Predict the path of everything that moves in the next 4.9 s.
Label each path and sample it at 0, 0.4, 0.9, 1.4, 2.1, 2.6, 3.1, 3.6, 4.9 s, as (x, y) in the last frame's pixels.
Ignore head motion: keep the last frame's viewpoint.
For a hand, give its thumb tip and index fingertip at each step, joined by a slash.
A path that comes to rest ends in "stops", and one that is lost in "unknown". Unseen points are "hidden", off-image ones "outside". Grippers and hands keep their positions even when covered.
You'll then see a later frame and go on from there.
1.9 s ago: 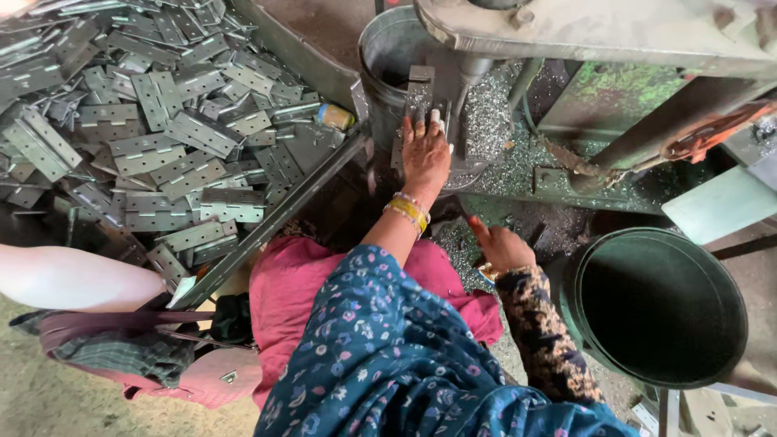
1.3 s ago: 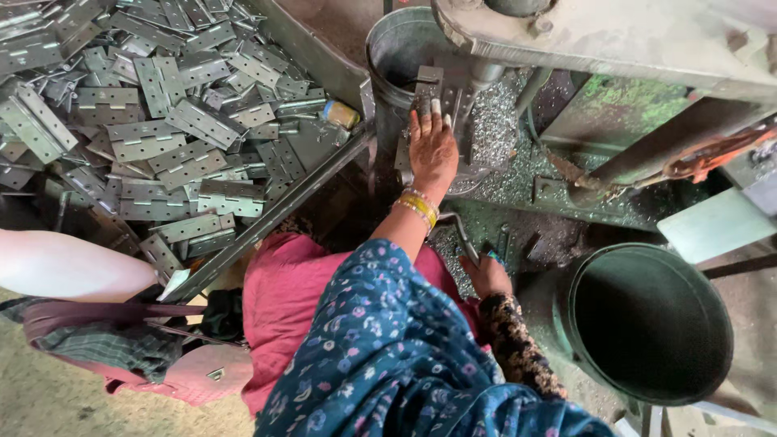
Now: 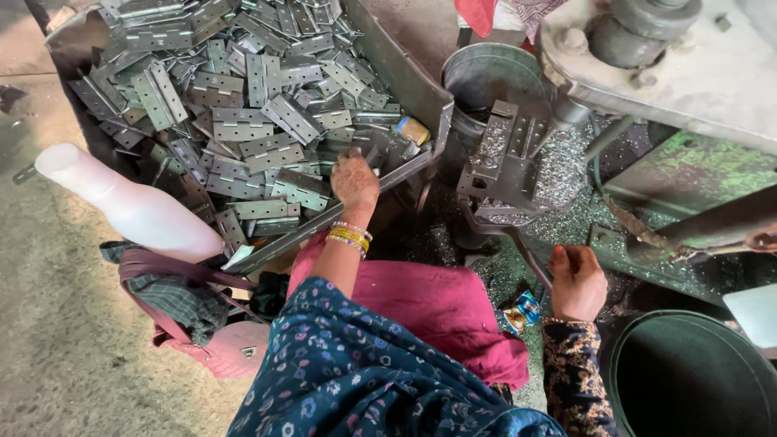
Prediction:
bent metal lever handle: (532, 261) (532, 261) (517, 254) (514, 262) (514, 269) (517, 264) (520, 262) (526, 259) (536, 271)
steel hinge: (364, 152) (392, 144) (514, 150) (519, 139) (522, 137) (522, 135) (521, 136) (510, 166) (528, 159)
left hand: (370, 167)/(356, 152) (391, 155)/(385, 139) (508, 200)/(498, 178) (505, 188)/(499, 173) (510, 179)/(507, 160) (513, 173)/(510, 161) (518, 160)/(516, 141) (508, 200)/(505, 179) (527, 193)/(522, 177)
right hand: (558, 246)/(562, 253) (541, 246)/(545, 250) (524, 258)/(533, 257) (507, 280)/(522, 292) (510, 282)/(524, 291) (507, 286)/(522, 295) (506, 286)/(522, 297) (551, 246)/(563, 246) (536, 289)/(551, 298)

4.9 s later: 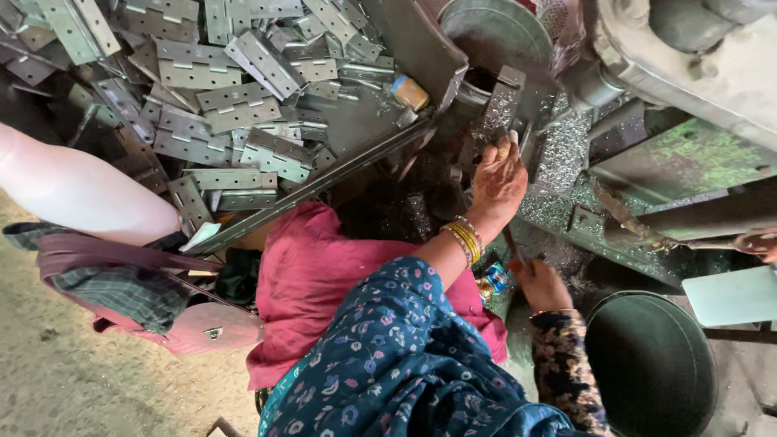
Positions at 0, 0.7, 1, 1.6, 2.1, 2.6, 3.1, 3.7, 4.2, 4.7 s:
bent metal lever handle: (512, 246) (494, 254) (499, 243) (534, 236) stops
steel hinge: (522, 134) (524, 119) (524, 109) hidden hidden hidden hidden hidden hidden hidden
steel hinge: hidden hidden hidden hidden (352, 90) (348, 99) (351, 88) (424, 105) (516, 117) (513, 118)
left hand: (514, 168)/(510, 151) (517, 145)/(513, 130) (518, 132)/(512, 122) (353, 83)/(326, 53) (362, 123)/(357, 102) (354, 91)/(363, 80) (352, 111)/(360, 113) (400, 124)/(409, 102) (494, 169)/(505, 151) (486, 192)/(499, 153)
right hand: (509, 263)/(520, 271) (490, 270)/(503, 277) (495, 268)/(507, 275) (572, 229)/(579, 232) (568, 221)/(572, 226) (554, 216)/(561, 224) (545, 217)/(550, 226) (536, 218)/(543, 224) (528, 222)/(535, 228) (526, 223)/(533, 230)

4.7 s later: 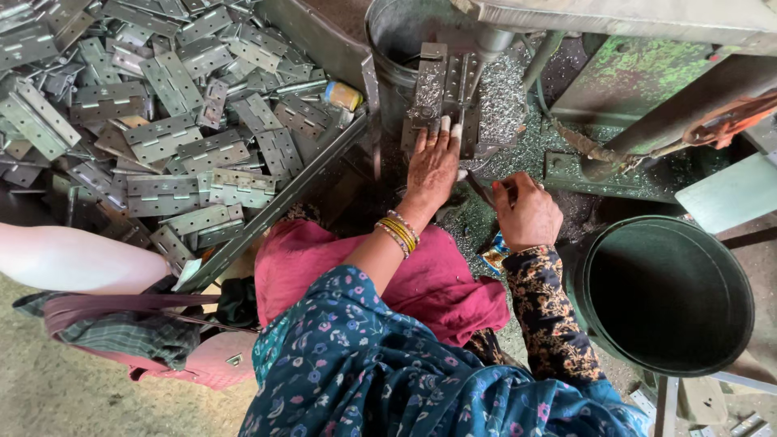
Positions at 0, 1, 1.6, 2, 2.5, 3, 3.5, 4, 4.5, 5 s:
bent metal lever handle: (482, 193) (482, 193) (477, 220) (478, 220) (483, 214) (483, 206) (489, 203) (489, 203) (478, 222) (478, 219)
steel hinge: (460, 87) (459, 88) (457, 92) (457, 84) (458, 83) (460, 74) (453, 113) (456, 101) (457, 104) (459, 90)
left hand: (458, 165)/(457, 125) (454, 159)/(461, 134) (458, 133)/(450, 112) (459, 121)/(454, 100) (458, 115)/(452, 94) (461, 104)/(456, 84) (459, 148)/(450, 128) (469, 131)/(458, 119) (464, 135)/(451, 117) (464, 124)/(453, 113)
right hand: (496, 183)/(507, 188) (495, 190)/(504, 193) (477, 235)/(492, 234) (480, 233)/(495, 240) (481, 232)/(495, 240) (481, 235)/(494, 238) (509, 188)/(522, 184) (506, 183)/(515, 183) (474, 236)/(491, 233) (476, 235)/(493, 241)

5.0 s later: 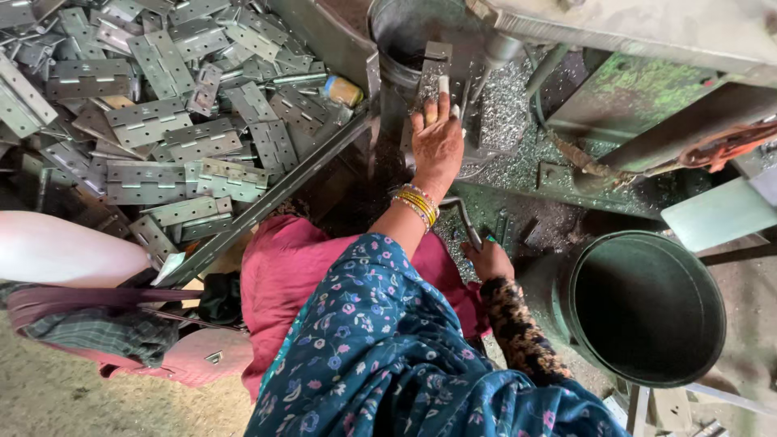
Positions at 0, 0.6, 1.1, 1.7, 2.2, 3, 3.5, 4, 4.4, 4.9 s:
bent metal lever handle: (469, 225) (478, 213) (473, 213) (475, 222) (475, 222) (476, 205) (470, 228) stops
steel hinge: (273, 146) (273, 146) (273, 146) (262, 106) (404, 192) (459, 91) (460, 93) (457, 86) (465, 80) (465, 78)
left hand: (461, 129)/(451, 117) (456, 114)/(450, 109) (382, 127)/(382, 112) (278, 123)/(262, 107) (393, 177)/(392, 155) (458, 143)/(450, 133) (458, 125)/(452, 113) (460, 113)/(453, 91) (459, 108)/(454, 91) (464, 105)/(459, 85)
right hand: (465, 241)/(481, 248) (473, 239)/(489, 245) (493, 231)/(511, 225) (475, 211)/(483, 204) (414, 199)/(411, 187) (470, 222)/(488, 229) (472, 234)/(486, 245) (469, 240)/(481, 244) (469, 235)/(486, 246) (468, 242)/(488, 242)

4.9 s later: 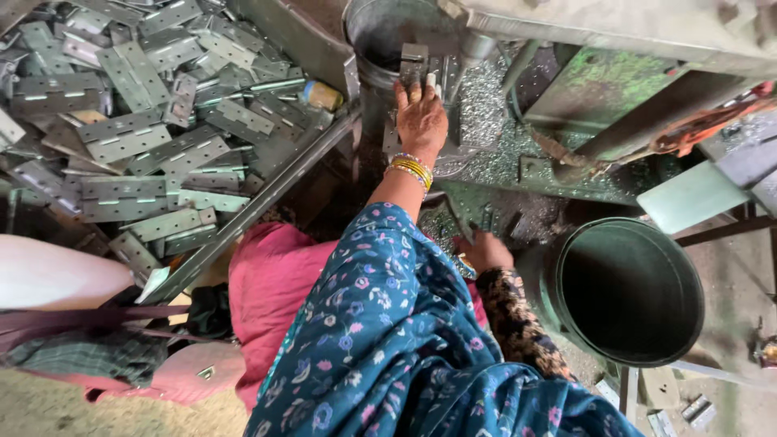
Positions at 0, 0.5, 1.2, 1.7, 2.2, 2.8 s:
bent metal lever handle: (460, 221) (471, 209) (457, 220) (454, 219) (456, 220) (460, 211)
steel hinge: (442, 78) (441, 96) (433, 106) (432, 105) (434, 90) (433, 80)
left hand: (443, 103)/(436, 85) (455, 125)/(456, 114) (445, 137)/(432, 127) (439, 141)/(429, 124) (434, 130)/(426, 127) (438, 112)/(430, 107)
right hand: (455, 239)/(475, 237) (495, 179)/(506, 177) (457, 220)/(474, 223) (456, 228)/(467, 242) (449, 235)/(465, 244) (459, 235)/(477, 242)

